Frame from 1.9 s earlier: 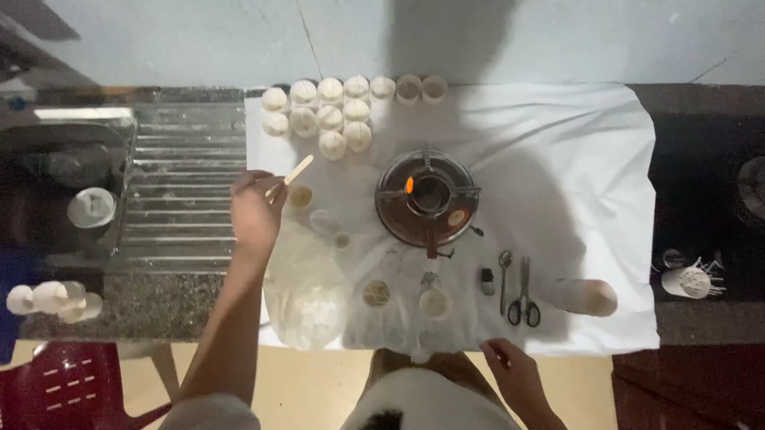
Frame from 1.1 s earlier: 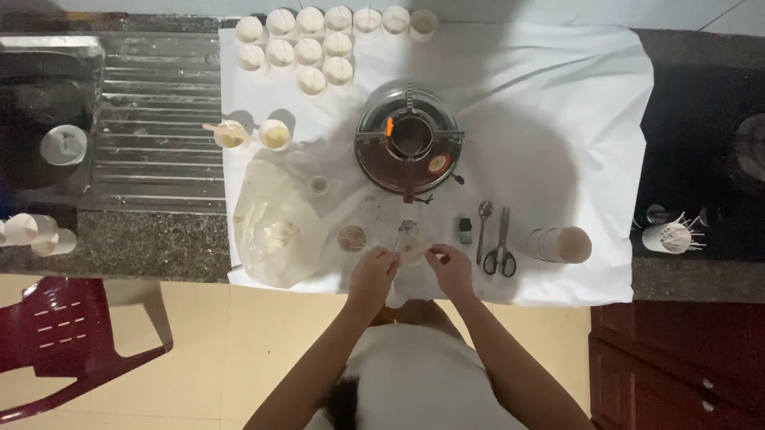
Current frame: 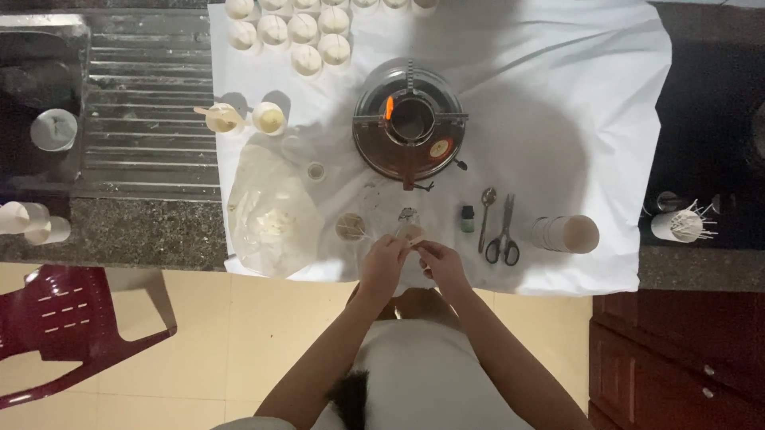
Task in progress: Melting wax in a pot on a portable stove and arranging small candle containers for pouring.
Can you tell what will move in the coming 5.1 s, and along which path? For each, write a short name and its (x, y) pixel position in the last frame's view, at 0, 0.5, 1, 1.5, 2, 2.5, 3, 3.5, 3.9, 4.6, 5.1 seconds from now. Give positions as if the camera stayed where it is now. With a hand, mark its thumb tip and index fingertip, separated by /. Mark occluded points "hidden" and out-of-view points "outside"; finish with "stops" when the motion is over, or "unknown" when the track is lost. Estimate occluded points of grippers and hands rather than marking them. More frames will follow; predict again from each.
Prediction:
flat wooden stick: (412, 240) (412, 240) (414, 243) (413, 239) (408, 241) (408, 241) (408, 241) (408, 241) (408, 241) (397, 232) (399, 243)
small metal pot with wooden handle: (410, 117) (410, 117) (410, 117) (410, 117) (410, 117) (409, 121) (410, 119) (426, 121) (461, 157) (454, 207) (430, 219)
left hand: (407, 250)/(404, 248) (406, 246)/(402, 244) (407, 248)/(403, 247) (404, 245)/(403, 244) (403, 252)/(395, 236) (378, 290)/(371, 274) (365, 300)/(361, 294) (405, 275)/(406, 282) (416, 252)/(426, 263) (385, 239)/(388, 250) (368, 293)/(369, 307)
right hand: (421, 251)/(416, 249) (423, 252)/(418, 248) (438, 250)/(430, 244) (426, 245)/(429, 241) (421, 201)/(430, 187) (432, 182)/(430, 185) (433, 156)/(429, 165) (459, 172)/(446, 185) (493, 208)/(479, 214) (494, 252)/(482, 256) (471, 257)/(467, 253)

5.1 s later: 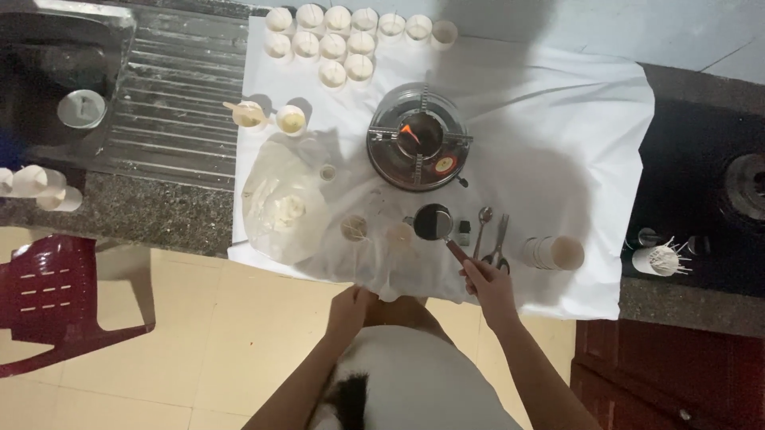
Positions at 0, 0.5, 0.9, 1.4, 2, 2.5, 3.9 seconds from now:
small metal pot with wooden handle: (433, 222) (422, 223) stops
left hand: (364, 292)/(363, 307) (322, 329)/(325, 348) (321, 331)/(325, 350) (320, 330)/(325, 348) (318, 331)/(324, 349) stops
right hand: (467, 263)/(463, 261) (455, 261)/(451, 260) (452, 264)/(451, 256) (451, 264)/(452, 253) (449, 264)/(452, 251) (449, 266)/(452, 252) (457, 259)/(455, 254)

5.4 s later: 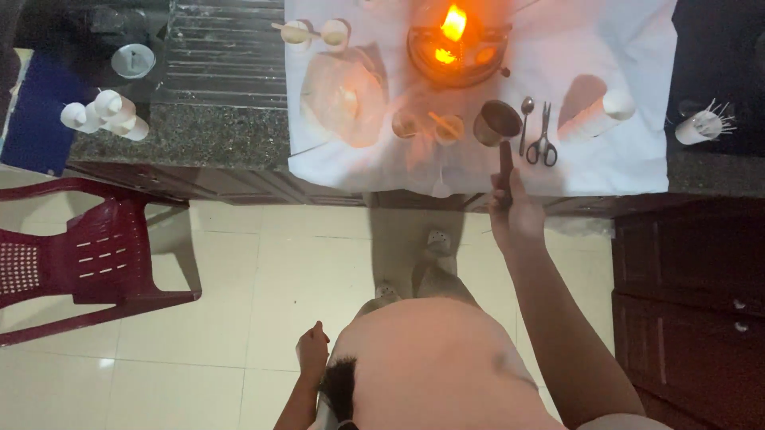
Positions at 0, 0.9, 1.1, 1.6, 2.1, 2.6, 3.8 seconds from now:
small metal pot with wooden handle: (498, 122) (475, 34) (468, 21) (462, 22) (461, 28) stops
left hand: (318, 324)/(327, 346) (335, 300)/(349, 318) (341, 293)/(356, 311) (348, 285)/(361, 305) (356, 280)/(370, 297) (370, 242)/(383, 254) (454, 144)/(440, 118)
right hand: (515, 169)/(503, 171) (492, 48)/(486, 51) (486, 30)/(485, 36) (476, 39)/(474, 49) (468, 68)/(466, 74) (486, 97)/(485, 108) (505, 154)/(496, 164)

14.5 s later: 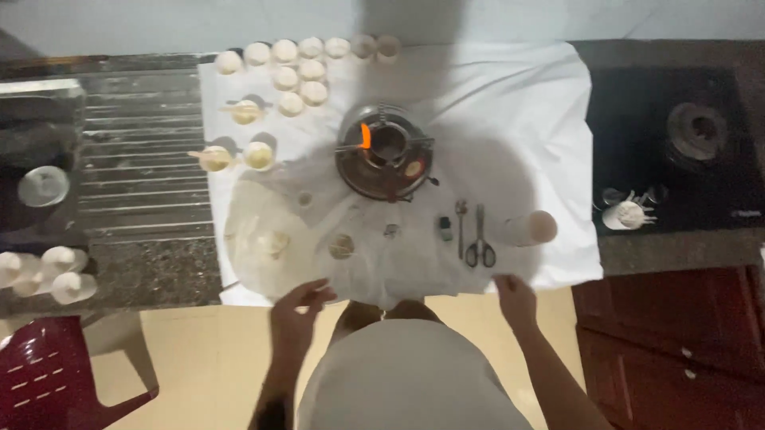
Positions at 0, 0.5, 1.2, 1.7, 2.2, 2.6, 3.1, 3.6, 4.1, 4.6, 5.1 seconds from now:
empty white paper cup: (541, 226) (540, 225) (427, 252) (401, 249) stops
metal spoon: (460, 225) (460, 225) (460, 225) (460, 225) (458, 219) (449, 220) (441, 246) (284, 250) (262, 251) hidden hidden
plastic bag of wax flakes: (268, 240) (268, 240) (268, 240) (268, 240) (268, 240) (268, 240) (268, 240) (264, 241) (255, 238) (260, 232) (257, 218)
left hand: (327, 291)/(328, 283) (408, 281)/(414, 283) (376, 306)/(384, 305) (365, 314)/(373, 312) (356, 308)/(364, 310) (343, 308)/(354, 311) (269, 295)/(246, 287) (246, 272)/(228, 249) (219, 274)/(210, 250) (224, 244)/(224, 216) (202, 184)/(212, 177)
right hand: (497, 277)/(498, 290) (528, 242)/(537, 241) (437, 273)/(430, 268) (414, 267)/(405, 269) (453, 244)/(465, 249) (448, 244)/(453, 256) (445, 270)/(440, 276) (318, 261)/(318, 260) (295, 256)/(296, 260) (290, 210)/(296, 215) (287, 209)/(289, 215)

